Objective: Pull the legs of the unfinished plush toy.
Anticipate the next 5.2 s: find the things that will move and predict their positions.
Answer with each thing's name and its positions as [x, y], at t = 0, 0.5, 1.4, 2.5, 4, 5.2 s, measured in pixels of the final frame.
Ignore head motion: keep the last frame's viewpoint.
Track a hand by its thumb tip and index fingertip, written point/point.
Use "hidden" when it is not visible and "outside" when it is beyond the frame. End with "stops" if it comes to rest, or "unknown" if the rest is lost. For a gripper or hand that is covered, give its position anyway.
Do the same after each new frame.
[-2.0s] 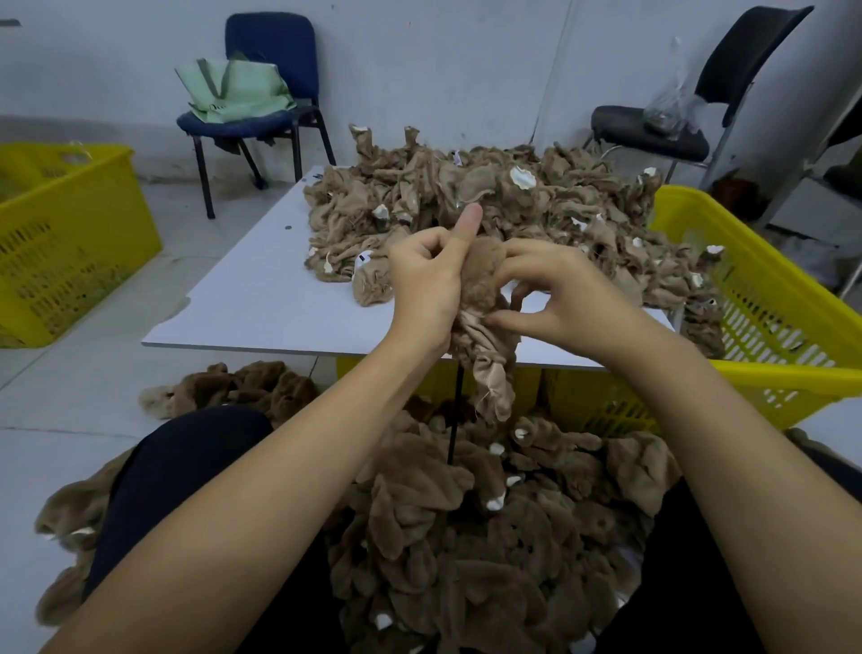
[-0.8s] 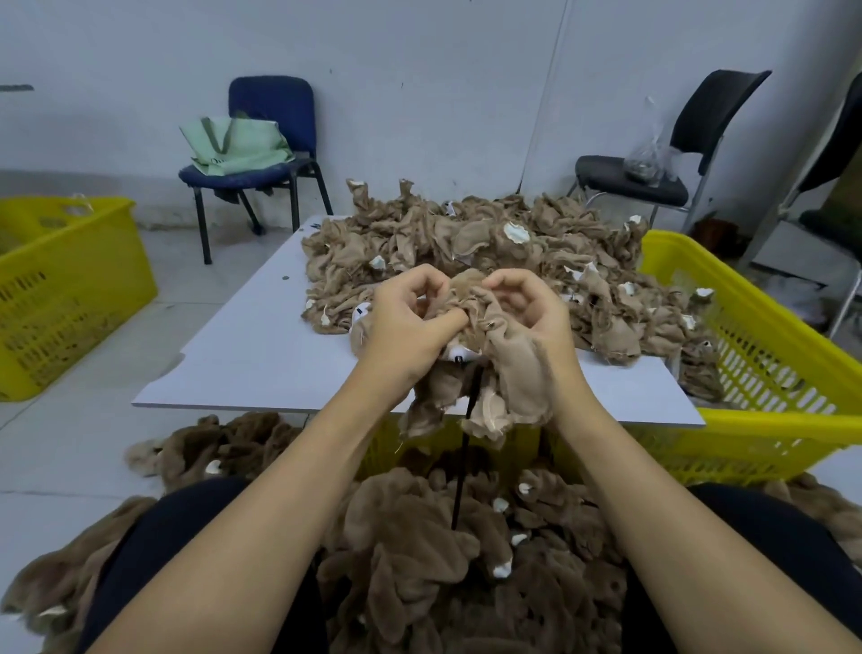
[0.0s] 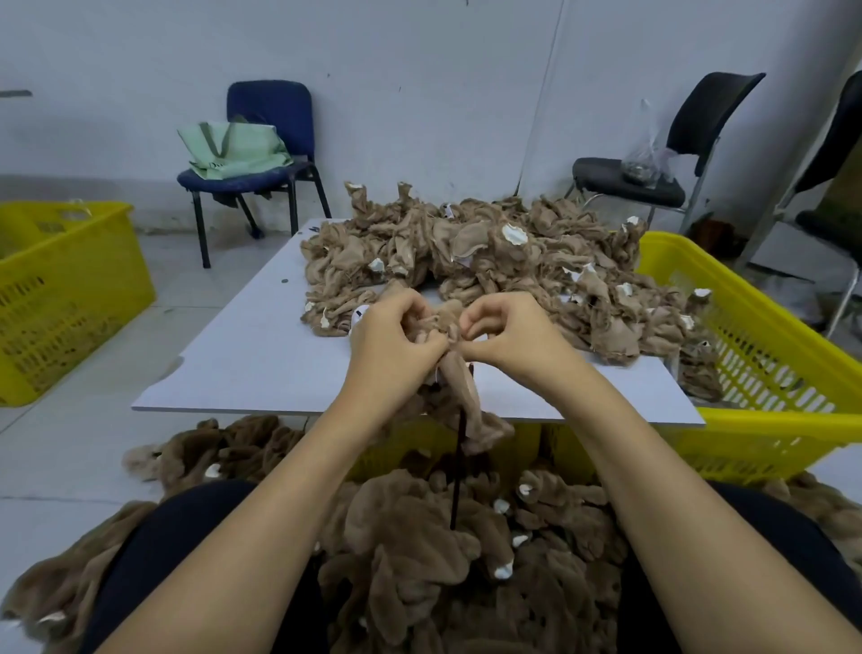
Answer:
unfinished brown plush toy: [451, 364] [452, 358] [482, 348] [459, 355] [479, 355] [470, 370]
left hand: [431, 335]/[425, 331] [433, 328]/[435, 318] [455, 341]/[459, 309] [447, 324]/[445, 332] [469, 310]/[451, 335] [469, 340]/[463, 330]
right hand: [453, 349]/[463, 341] [458, 342]/[468, 344] [501, 306]/[495, 310] [459, 339]/[481, 331] [493, 318]/[506, 324] [460, 311]/[446, 323]

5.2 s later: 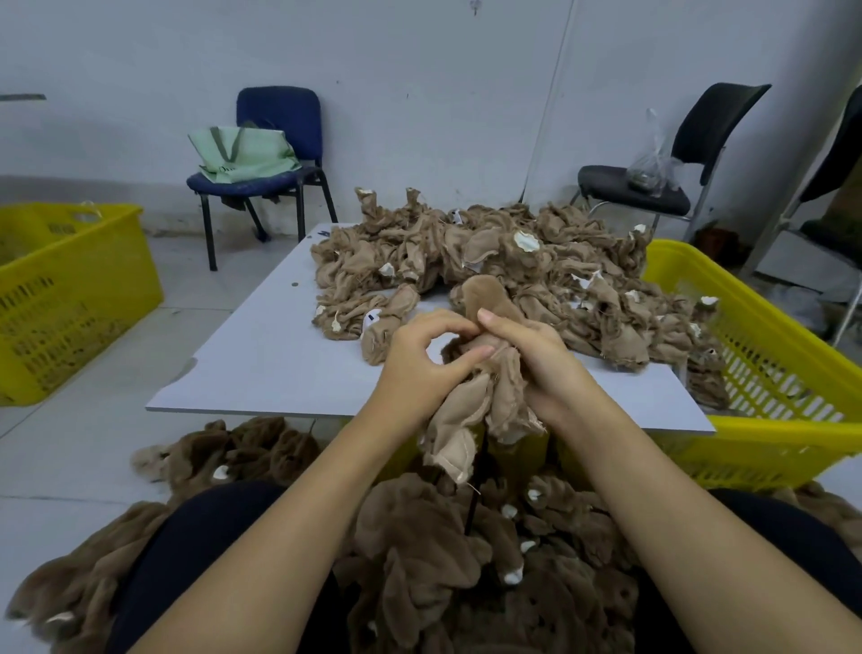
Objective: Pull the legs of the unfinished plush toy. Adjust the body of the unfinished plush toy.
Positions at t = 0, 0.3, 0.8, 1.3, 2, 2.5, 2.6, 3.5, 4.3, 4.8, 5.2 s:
unfinished brown plush toy: [488, 375] [487, 366] [493, 370] [501, 356] [511, 367] [532, 355] [529, 355] [525, 337] [486, 336] [484, 354] [488, 360]
left hand: [487, 346]/[480, 335] [491, 363]/[486, 332] [480, 350]/[472, 358] [495, 325]/[499, 326] [490, 344]/[478, 354] [497, 334]/[513, 334] [496, 352]/[512, 338] [492, 322]/[510, 321] [458, 328]/[447, 336] [471, 333]/[483, 342] [475, 369]/[486, 359]
right hand: [478, 316]/[463, 328] [489, 306]/[465, 317] [476, 306]/[469, 319] [512, 298]/[498, 313] [498, 312]/[493, 322] [534, 302]/[528, 312] [533, 307]/[522, 315] [534, 313]/[526, 316] [483, 347]/[491, 328] [489, 342]/[498, 319] [496, 361]/[495, 337]

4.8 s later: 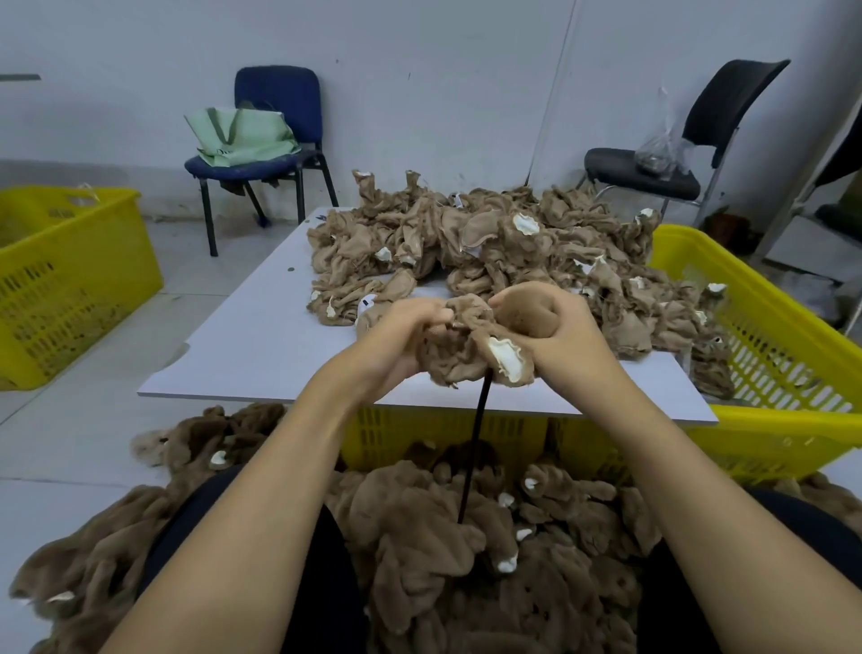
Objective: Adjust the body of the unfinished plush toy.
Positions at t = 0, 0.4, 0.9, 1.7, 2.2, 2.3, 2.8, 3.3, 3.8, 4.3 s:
unfinished brown plush toy: [475, 340] [481, 346] [505, 332] [501, 306] [523, 314] [523, 307] [475, 315] [496, 322] [487, 319] [477, 335]
left hand: [462, 318]/[475, 327] [467, 355]/[478, 345] [476, 323]/[489, 329] [470, 317]/[455, 318] [493, 322]/[481, 327] [507, 324]/[489, 321] [420, 338]/[417, 323] [459, 336]/[450, 333] [466, 329]/[470, 297] [462, 310]/[477, 330]
right hand: [481, 327]/[491, 304] [489, 347]/[488, 322] [504, 316]/[514, 302] [497, 307]/[499, 290] [518, 311]/[524, 295] [519, 307]/[525, 290] [478, 323]/[488, 302] [507, 317]/[513, 299] [507, 332]/[502, 308] [498, 336]/[485, 309]

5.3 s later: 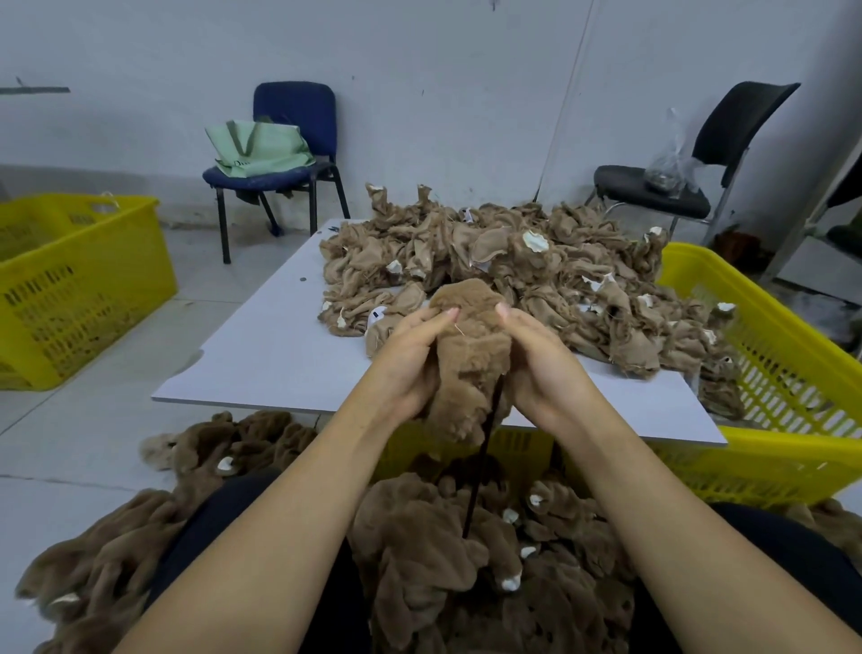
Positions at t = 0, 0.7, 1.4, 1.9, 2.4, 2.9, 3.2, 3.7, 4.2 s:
unfinished brown plush toy: [470, 353] [486, 354] [477, 344] [475, 371] [470, 391] [465, 373] [505, 370] [500, 370] [482, 362]
left hand: [459, 309]/[482, 303] [496, 341]/[483, 345] [443, 324]/[438, 319] [459, 341]/[463, 321] [483, 357]/[463, 358] [428, 290]/[426, 316] [480, 336]/[466, 354] [482, 369]/[476, 390] [478, 382]/[476, 382]
right hand: [493, 307]/[469, 313] [508, 304]/[473, 314] [482, 315]/[465, 344] [504, 343]/[485, 366] [498, 350]/[489, 335] [503, 334]/[520, 364] [529, 311]/[500, 345] [510, 314]/[471, 326] [478, 312]/[456, 326]

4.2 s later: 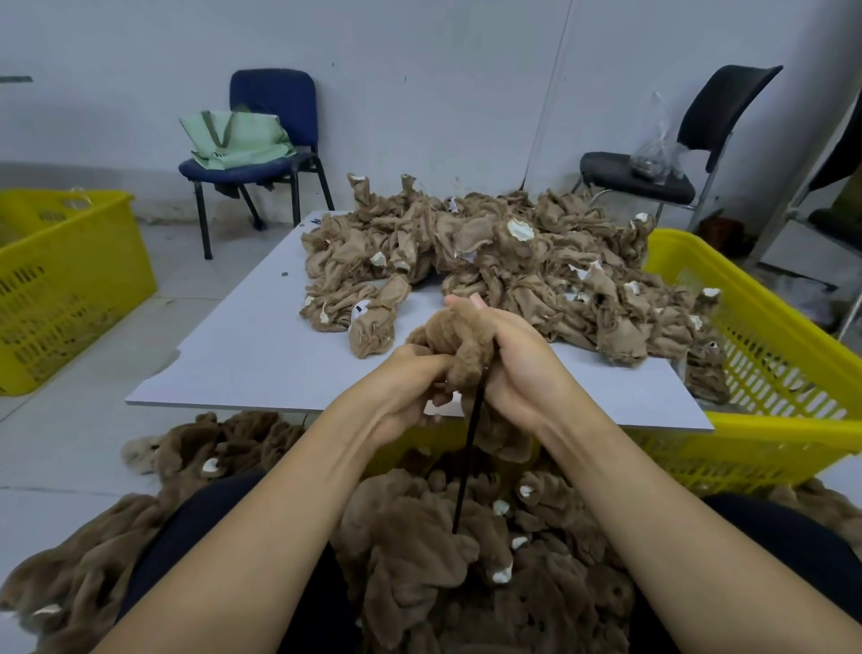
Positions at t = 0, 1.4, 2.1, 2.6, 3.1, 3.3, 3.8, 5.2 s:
unfinished brown plush toy: [466, 356] [487, 353] [502, 366] [501, 371] [485, 357] [489, 356] [512, 357] [485, 335]
left hand: [463, 376]/[460, 377] [457, 312]/[465, 312] [453, 335]/[454, 334] [485, 340]/[461, 357] [456, 306]/[432, 325] [480, 324]/[467, 333] [501, 345]/[496, 340] [458, 319]/[455, 323]
right hand: [461, 304]/[438, 319] [499, 299]/[472, 303] [473, 332]/[471, 320] [493, 316]/[478, 324] [498, 293]/[481, 323] [508, 302]/[486, 312] [520, 314]/[510, 317] [515, 371]/[493, 323]

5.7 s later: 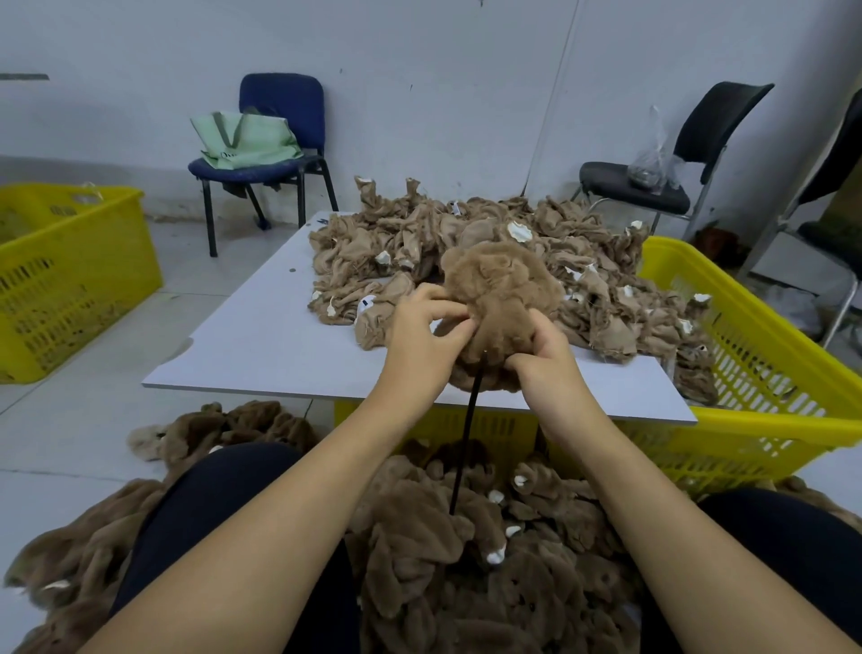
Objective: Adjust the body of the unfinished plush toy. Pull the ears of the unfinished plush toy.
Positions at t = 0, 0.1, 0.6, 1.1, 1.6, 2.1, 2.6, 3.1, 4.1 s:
unfinished brown plush toy: [496, 307] [493, 312] [476, 322] [474, 337] [485, 312] [472, 323] [470, 322] [478, 321] [493, 327]
left hand: [466, 317]/[473, 318] [464, 323]/[474, 323] [436, 291]/[439, 305] [470, 301]/[456, 297] [447, 282]/[469, 297] [458, 297]/[446, 301] [440, 313]/[444, 296] [455, 327]/[461, 330] [460, 326]/[455, 346]
right hand: [504, 363]/[482, 321] [500, 366]/[475, 330] [508, 340]/[491, 313] [502, 312]/[490, 315] [497, 305]/[496, 309] [497, 306]/[472, 325] [489, 316]/[469, 315] [474, 323]/[487, 314] [511, 326]/[505, 311]

